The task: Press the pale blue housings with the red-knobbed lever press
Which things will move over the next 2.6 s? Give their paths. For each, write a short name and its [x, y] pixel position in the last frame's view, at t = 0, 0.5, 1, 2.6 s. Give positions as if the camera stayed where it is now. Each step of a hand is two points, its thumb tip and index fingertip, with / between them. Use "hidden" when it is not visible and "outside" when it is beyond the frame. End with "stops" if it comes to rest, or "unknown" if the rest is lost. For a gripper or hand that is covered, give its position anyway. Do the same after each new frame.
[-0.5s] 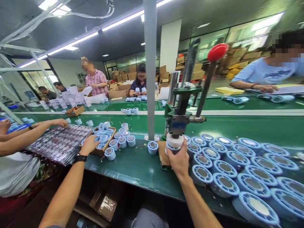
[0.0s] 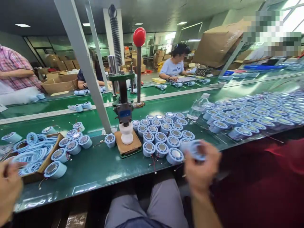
pale blue housing: [194, 150] [193, 137] [193, 137] hidden
pale blue housing: [110, 141] [110, 141] [108, 151] [115, 141]
pale blue plastic ring: hidden [96, 170] [94, 170] [114, 139]
right hand: [184, 148]/[195, 141] [184, 144]/[187, 131] [104, 162]/[101, 160] [138, 26]/[138, 29]

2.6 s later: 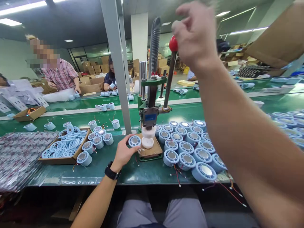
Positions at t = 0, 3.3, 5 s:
pale blue housing: [135, 142] [147, 140] [231, 145]
left hand: [138, 148]/[135, 137] [125, 111]/[124, 110] [225, 208]/[226, 181]
right hand: [177, 31]/[176, 33] [141, 140]/[151, 131] [237, 145]/[235, 135]

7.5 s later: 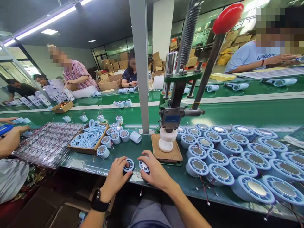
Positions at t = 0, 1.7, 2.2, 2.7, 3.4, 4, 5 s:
red-knobbed press lever: [211, 60] hidden [216, 66] [270, 113] [209, 66] stops
pale blue housing: [144, 166] [155, 141] [166, 139] [165, 141] [114, 161] [146, 135] [146, 135]
pale blue housing: [135, 137] [135, 137] [135, 137] [135, 137] [127, 142] [147, 165] [147, 165]
pale blue housing: [119, 120] [119, 120] [119, 120] [119, 120] [119, 120] [119, 120] [123, 138]
pale blue plastic ring: [128, 165] [156, 139] hidden hidden hidden hidden hidden
left hand: [129, 171]/[129, 168] [163, 147]/[157, 137] [173, 145]/[167, 132] [171, 144]/[160, 127] [116, 161]/[113, 153] [137, 130]/[138, 125] unknown

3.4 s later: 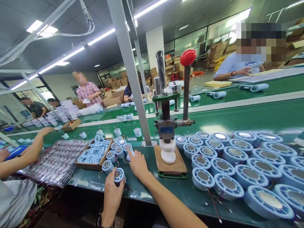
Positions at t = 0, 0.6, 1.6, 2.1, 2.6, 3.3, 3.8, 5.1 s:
pale blue housing: [119, 176] [149, 148] stops
pale blue housing: [130, 155] [151, 179] [152, 180] [152, 180] [152, 181] [158, 185] [159, 183] [158, 149]
pale blue housing: [138, 132] [138, 132] [130, 155] [127, 160] stops
left hand: [120, 176]/[117, 167] [139, 143]/[140, 137] unknown
right hand: [130, 161]/[126, 149] [155, 186]/[148, 173] unknown

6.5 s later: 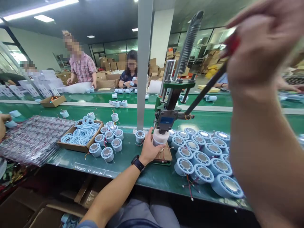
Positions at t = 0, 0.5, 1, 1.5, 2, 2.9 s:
red-knobbed press lever: [211, 81] [198, 81] [203, 74] stops
pale blue housing: [159, 141] [131, 140] [130, 136] stops
pale blue housing: [107, 154] [107, 154] [107, 154] [119, 160] [155, 171] [149, 170]
pale blue plastic ring: hidden hidden hidden [91, 147] [130, 164] [150, 168]
left hand: [166, 146]/[154, 128] [135, 147]/[130, 137] [87, 139]/[83, 141] [93, 143]/[95, 141] [126, 172]/[132, 156] [152, 176]/[151, 161]
right hand: [239, 12]/[206, 36] [212, 28]/[195, 51] [121, 144]/[116, 138] [119, 166]/[116, 162] [151, 174]/[153, 176] [158, 178]/[151, 159]

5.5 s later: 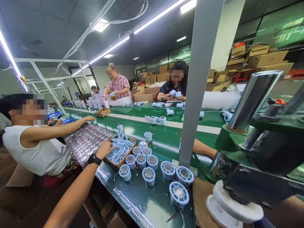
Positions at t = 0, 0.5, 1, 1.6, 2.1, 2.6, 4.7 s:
pale blue housing: hidden hidden outside outside outside outside [173, 197]
pale blue plastic ring: hidden [130, 164] [153, 212] outside outside outside hidden
left hand: [115, 146]/[112, 147] [127, 165]/[131, 165] [148, 209]/[155, 198] outside outside outside/[203, 222] [165, 202]/[178, 193]

